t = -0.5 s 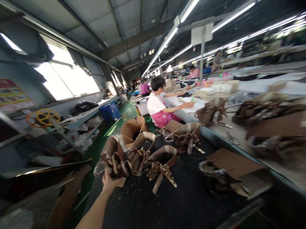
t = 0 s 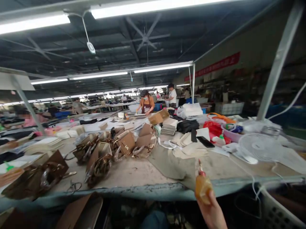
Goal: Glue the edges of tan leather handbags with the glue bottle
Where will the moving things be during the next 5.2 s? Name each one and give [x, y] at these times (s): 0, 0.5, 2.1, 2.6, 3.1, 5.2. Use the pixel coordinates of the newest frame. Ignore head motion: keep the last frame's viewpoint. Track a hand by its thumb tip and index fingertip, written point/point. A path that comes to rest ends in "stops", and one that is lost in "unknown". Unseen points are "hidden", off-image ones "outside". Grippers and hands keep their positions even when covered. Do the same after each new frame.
amber glue bottle with red nozzle: [203, 186] [201, 190] [212, 171] stops
tan leather handbag: hidden outside outside [266, 204] [158, 166] [163, 177]
right hand: [210, 187]/[206, 183] [215, 196]/[207, 189] unknown

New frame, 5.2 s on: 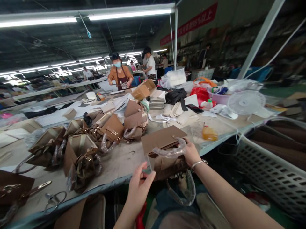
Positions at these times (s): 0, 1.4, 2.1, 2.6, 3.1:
tan leather handbag: [167, 153] [161, 154] [166, 151] [170, 152] [175, 148]
right hand: [176, 140]/[175, 138] [181, 160]/[184, 148] [184, 166]/[181, 151] [186, 166]/[183, 164] [193, 163]/[198, 150]

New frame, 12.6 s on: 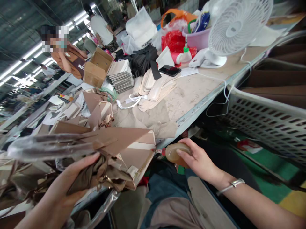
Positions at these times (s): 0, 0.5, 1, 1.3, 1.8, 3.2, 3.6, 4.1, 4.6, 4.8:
amber glue bottle with red nozzle: [176, 153] [176, 153] [176, 153] [175, 154] [180, 143] [177, 131] [178, 133] [178, 132] [180, 132] [179, 129]
tan leather handbag: hidden [125, 125] [125, 123] [125, 123] [126, 122] [129, 122] [130, 120] stops
right hand: [179, 150]/[178, 146] [181, 157]/[176, 148] [186, 161]/[177, 153] [184, 160]/[175, 152] [185, 149]/[181, 141] [183, 134]/[179, 127] [184, 137]/[179, 130] [183, 135]/[180, 128] stops

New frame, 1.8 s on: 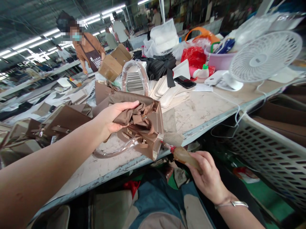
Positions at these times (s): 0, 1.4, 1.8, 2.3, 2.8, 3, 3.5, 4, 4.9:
amber glue bottle with red nozzle: [185, 158] [186, 145] [185, 147] [186, 146] [188, 146] [188, 144] [191, 136] [191, 131] [195, 118]
tan leather handbag: [136, 123] [139, 124] [140, 122] [142, 122] [142, 123] [141, 122] [141, 122] [142, 122] [144, 121]
left hand: [140, 105]/[142, 105] [143, 102]/[145, 103] [144, 102]/[147, 102] stops
right hand: [190, 165]/[188, 156] [191, 149]/[189, 142] [191, 152]/[188, 144] [191, 150]/[189, 143] [192, 149]/[190, 142] [192, 149]/[190, 142] [196, 143]/[196, 135] [195, 137]/[195, 129] [199, 126]/[201, 117]

